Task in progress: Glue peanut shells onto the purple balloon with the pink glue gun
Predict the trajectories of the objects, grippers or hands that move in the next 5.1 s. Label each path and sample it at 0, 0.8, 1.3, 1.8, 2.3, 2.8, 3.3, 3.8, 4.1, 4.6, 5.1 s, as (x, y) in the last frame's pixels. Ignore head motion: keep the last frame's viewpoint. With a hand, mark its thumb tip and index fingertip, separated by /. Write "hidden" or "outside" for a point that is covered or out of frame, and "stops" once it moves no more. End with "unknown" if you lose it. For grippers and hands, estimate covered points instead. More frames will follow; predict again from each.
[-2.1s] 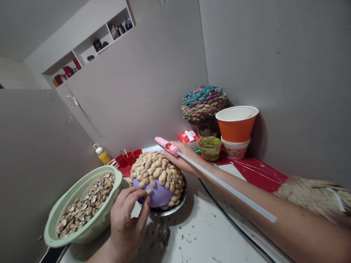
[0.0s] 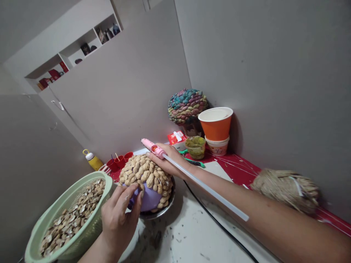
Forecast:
pink glue gun: (154, 149) (154, 149) (153, 149) (155, 148) (165, 130) (182, 247) outside outside outside outside outside
peanut shell half: (141, 187) (142, 187) (141, 187) (131, 212) (133, 229) (143, 243) (155, 260) (152, 262) (151, 257) outside outside
left hand: (138, 193)/(139, 186) (138, 195)/(140, 188) (137, 198)/(139, 190) (134, 209)/(137, 193) (128, 211)/(135, 190) (142, 234)/(146, 198) outside/(160, 255) outside/(159, 250) outside/(154, 249) outside/(161, 255) outside/(161, 256)
right hand: (147, 155)/(155, 157) (147, 156)/(156, 157) (147, 157)/(155, 157) (147, 155)/(157, 156) (144, 141)/(155, 148) (151, 251)/(155, 232) outside outside outside outside/(154, 259) outside

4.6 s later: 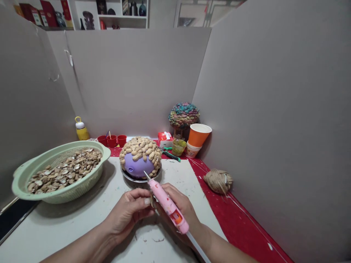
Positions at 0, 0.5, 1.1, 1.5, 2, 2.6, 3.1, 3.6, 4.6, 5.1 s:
pink glue gun: (167, 205) (168, 202) (176, 197) (173, 198) (168, 203) (165, 208) stops
peanut shell half: (152, 201) (153, 201) (145, 197) (141, 193) (139, 188) stops
left hand: (153, 200)/(154, 196) (154, 202)/(153, 198) (145, 196)/(144, 192) (141, 192)/(141, 190) (140, 191)/(139, 185) (139, 187)/(138, 184) stops
right hand: (157, 202)/(153, 196) (157, 202)/(157, 201) (161, 196)/(167, 200) (159, 202)/(167, 207) (156, 209)/(170, 212) (154, 211)/(167, 215) (153, 209)/(166, 215) (153, 209)/(166, 214) (153, 206)/(165, 214) (154, 207)/(166, 213)

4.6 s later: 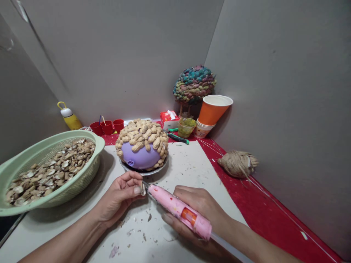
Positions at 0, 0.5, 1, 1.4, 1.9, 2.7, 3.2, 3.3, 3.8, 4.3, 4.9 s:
pink glue gun: (178, 210) (178, 209) (178, 211) (178, 212) (177, 214) (177, 217) (176, 219) (176, 219) (177, 215) stops
peanut shell half: (143, 188) (142, 187) (141, 186) (141, 185) (140, 184) (138, 183) (138, 182) (138, 182) (142, 188) stops
left hand: (143, 190)/(141, 180) (143, 188)/(141, 178) (142, 187)/(141, 178) (142, 187)/(140, 177) (141, 185)/(138, 176) (139, 184)/(137, 174) (138, 184)/(136, 174) (138, 184)/(136, 174) (142, 189)/(141, 179) stops
right hand: (162, 212)/(178, 217) (163, 211)/(179, 216) (163, 214)/(179, 217) (164, 215)/(179, 218) (163, 216)/(179, 220) (162, 220)/(179, 223) (162, 222)/(176, 219) (160, 223)/(174, 220) (161, 215)/(177, 220) stops

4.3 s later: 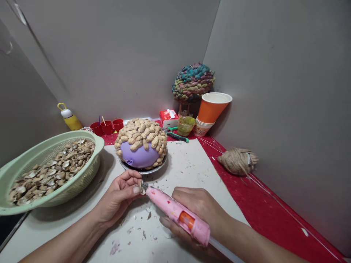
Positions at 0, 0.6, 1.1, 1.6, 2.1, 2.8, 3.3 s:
pink glue gun: (177, 213) (177, 214) (177, 216) (177, 218) stops
right hand: (162, 214)/(177, 218) (161, 214)/(176, 218) (161, 222)/(175, 219) stops

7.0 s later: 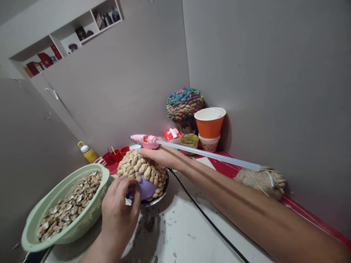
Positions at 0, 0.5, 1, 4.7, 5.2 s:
left hand: (135, 191)/(139, 184) (134, 189)/(139, 182) (126, 197)/(128, 194) unknown

